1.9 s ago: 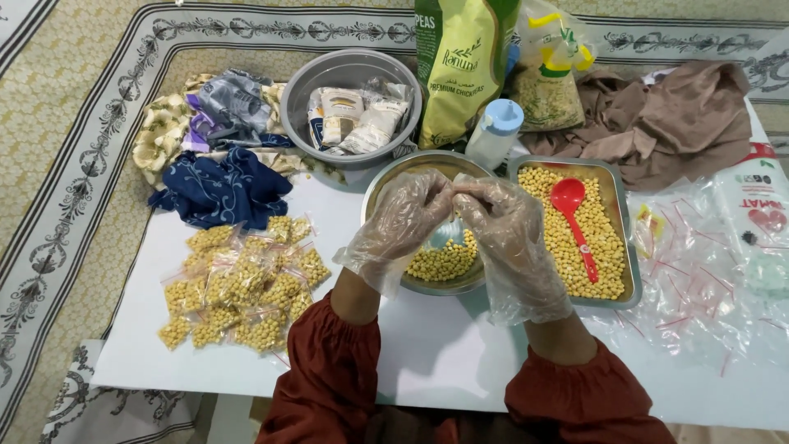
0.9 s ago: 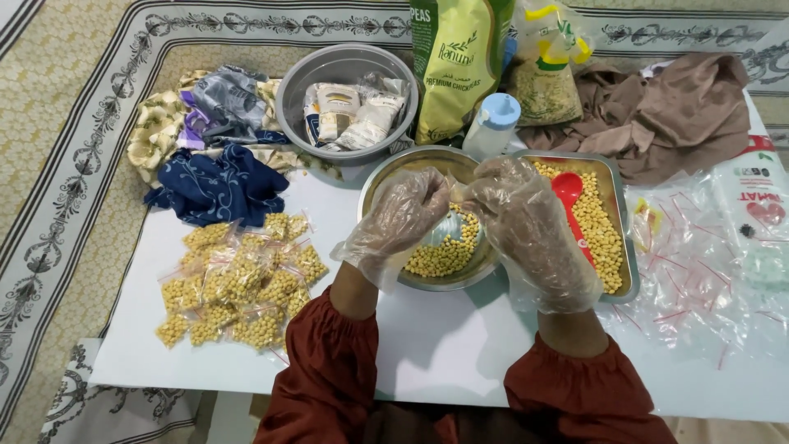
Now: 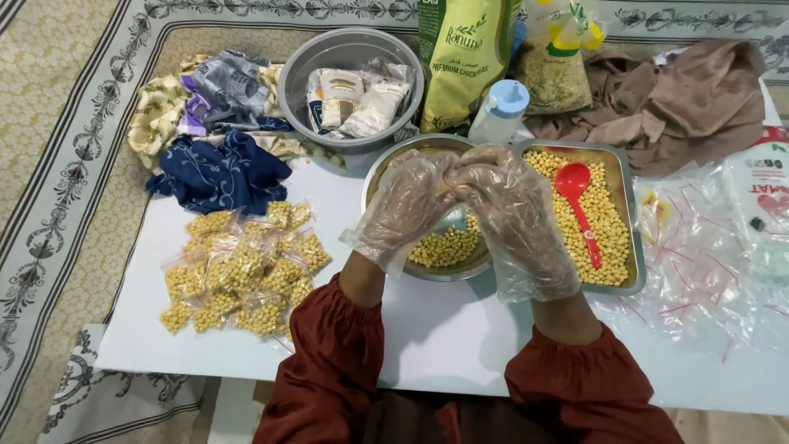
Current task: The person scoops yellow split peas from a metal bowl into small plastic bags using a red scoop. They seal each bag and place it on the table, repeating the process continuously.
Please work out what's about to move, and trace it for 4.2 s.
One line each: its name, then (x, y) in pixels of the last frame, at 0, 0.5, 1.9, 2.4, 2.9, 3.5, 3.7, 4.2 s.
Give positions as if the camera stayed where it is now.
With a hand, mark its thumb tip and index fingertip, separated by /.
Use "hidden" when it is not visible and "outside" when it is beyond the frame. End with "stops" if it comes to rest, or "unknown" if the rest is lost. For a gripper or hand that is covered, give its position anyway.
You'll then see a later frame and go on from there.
small clear zip bag of yellow peas: (445, 192) (384, 192) (426, 195) (413, 205) (428, 204) (423, 208) (431, 207) (424, 209)
left hand: (469, 197)/(452, 181) (393, 181)/(384, 184) (441, 202)/(436, 188) (422, 190)/(406, 191) (452, 206)/(437, 203) (427, 202)/(419, 200) (440, 200)/(429, 204) (425, 199)/(412, 207)
right hand: (450, 179)/(450, 182) (443, 217)/(439, 202) (425, 202)/(425, 178) (430, 245)/(442, 229) (434, 205)/(423, 193) (438, 245)/(432, 230) (441, 208)/(436, 201) (455, 240)/(454, 221)

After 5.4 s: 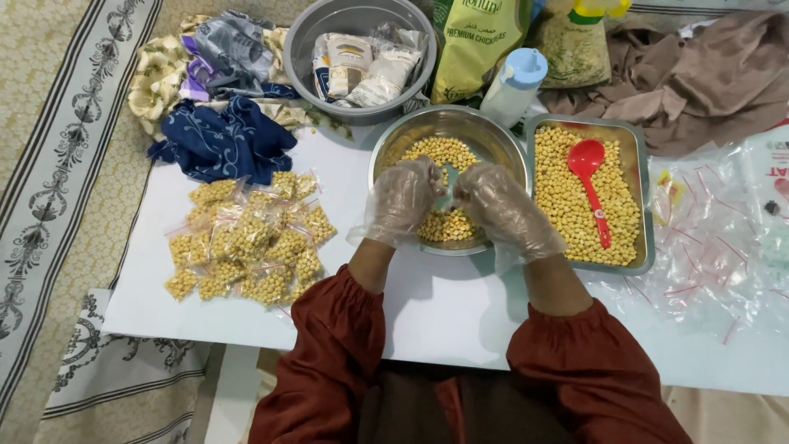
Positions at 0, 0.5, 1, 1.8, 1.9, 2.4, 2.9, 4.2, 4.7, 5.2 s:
small clear zip bag of yellow peas: (440, 180) (448, 181) (446, 183) (439, 185) (445, 183) (446, 173) (453, 172) stops
left hand: (430, 175)/(427, 163) (443, 176)/(434, 168) (452, 188)/(439, 180) (438, 190)/(430, 181) (455, 189)/(441, 178) (450, 175)/(447, 167) (466, 185)/(454, 166) (458, 161)/(458, 166) (456, 157)/(454, 168) (459, 160)/(460, 164)
right hand: (453, 205)/(449, 190) (460, 187)/(456, 164) (467, 198)/(458, 186) (454, 205)/(452, 196) (457, 191)/(460, 189) (451, 171)/(452, 169) (470, 165)/(463, 164) (462, 160)/(455, 134) stops

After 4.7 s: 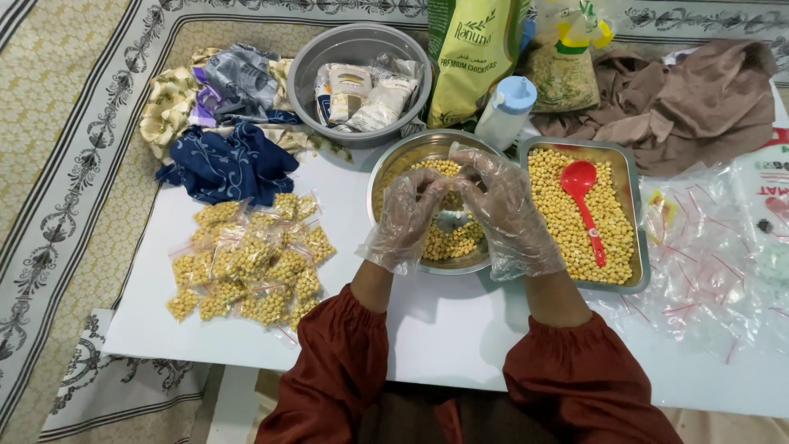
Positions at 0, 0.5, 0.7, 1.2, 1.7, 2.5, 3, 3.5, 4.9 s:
small clear zip bag of yellow peas: (451, 197) (451, 197) (454, 200) (409, 194) (260, 235) (270, 226) stops
small empty clear zip bag: hidden hidden hidden hidden hidden hidden hidden (732, 276) (481, 188)
left hand: (449, 179)/(447, 189) (451, 182)/(452, 186) (452, 184)/(453, 187) (383, 191)/(386, 196) (251, 244)/(253, 248) (388, 229)/(379, 220) (645, 261)/(642, 249) (733, 266)/(731, 257) (472, 181)/(477, 179)
right hand: (451, 180)/(448, 158) (451, 182)/(450, 159) (448, 187)/(446, 165) (395, 191)/(392, 171) (261, 230)/(242, 219) (405, 227)/(399, 216) (697, 265)/(703, 260) (748, 259)/(760, 251) (493, 177)/(481, 162)

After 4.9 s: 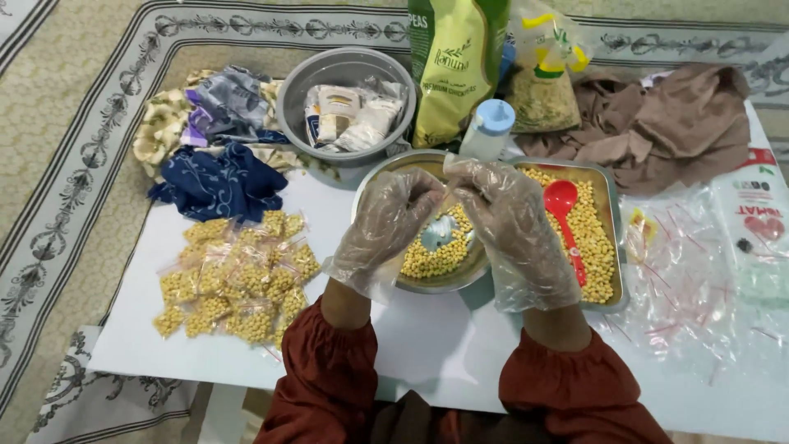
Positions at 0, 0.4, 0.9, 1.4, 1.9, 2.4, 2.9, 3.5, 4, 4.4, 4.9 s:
small empty clear zip bag: (445, 203) (441, 192) (432, 194) (433, 194) (427, 185) (429, 181) (432, 181) (432, 185) (432, 183) stops
left hand: (438, 197)/(443, 195) (427, 188)/(432, 190) (427, 178)/(436, 184) (428, 181)/(434, 186) (429, 172)/(433, 177) (431, 169)/(436, 181) (433, 171)/(435, 172) (429, 173)/(433, 174) (433, 177)/(441, 180) (430, 175)/(432, 178) (436, 173)/(433, 177)
right hand: (455, 192)/(443, 178) (452, 177)/(451, 161) (443, 186)/(435, 177) (443, 182)/(433, 172) (434, 191)/(427, 168) (436, 176)/(429, 166) (439, 179)/(428, 162) (440, 177)/(429, 159) (439, 178)/(427, 162) (444, 179)/(435, 153) (438, 181)/(430, 153)

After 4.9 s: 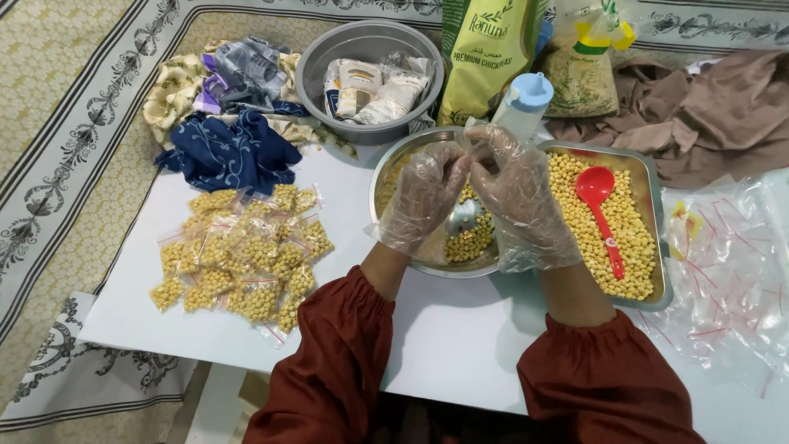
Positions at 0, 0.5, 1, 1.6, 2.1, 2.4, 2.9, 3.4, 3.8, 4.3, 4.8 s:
left hand: (471, 156)/(466, 161) (463, 155)/(464, 158) (465, 155)/(466, 157) (473, 160)/(472, 162) (469, 155)/(470, 162) (465, 155)/(468, 163) (462, 155)/(472, 156) (464, 155)/(466, 161) (460, 153)/(468, 163) (458, 156)/(461, 156) (465, 159)/(470, 145)
right hand: (472, 165)/(466, 134) (474, 165)/(470, 130) (471, 163)/(472, 128) (473, 159)/(475, 124) (476, 160)/(473, 123) (474, 160)/(471, 124) (467, 163)/(473, 117) (473, 162)/(473, 120) (472, 163)/(472, 119) (465, 167)/(466, 117) (481, 160)/(474, 118)

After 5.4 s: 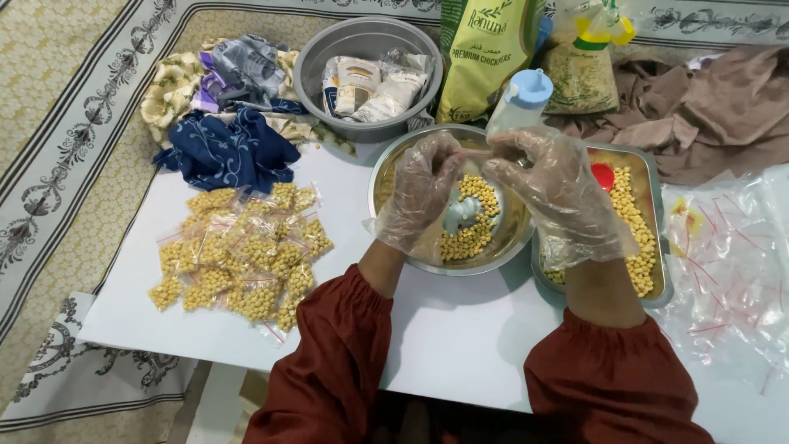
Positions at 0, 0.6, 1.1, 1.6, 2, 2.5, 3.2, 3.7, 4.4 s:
left hand: (462, 152)/(461, 158) (468, 156)/(465, 162) (471, 163)/(471, 158) (465, 154)/(462, 159) (471, 153)/(466, 160) (475, 162)/(472, 167) (466, 149)/(464, 146) (470, 154)/(471, 149) (462, 157)/(466, 146)
right hand: (487, 165)/(485, 146) (478, 157)/(471, 157) (477, 160)/(467, 157) (476, 156)/(463, 152) (475, 156)/(471, 155) (479, 161)/(479, 170) (483, 149)/(483, 158) (476, 159)/(471, 165) (476, 163)/(470, 155)

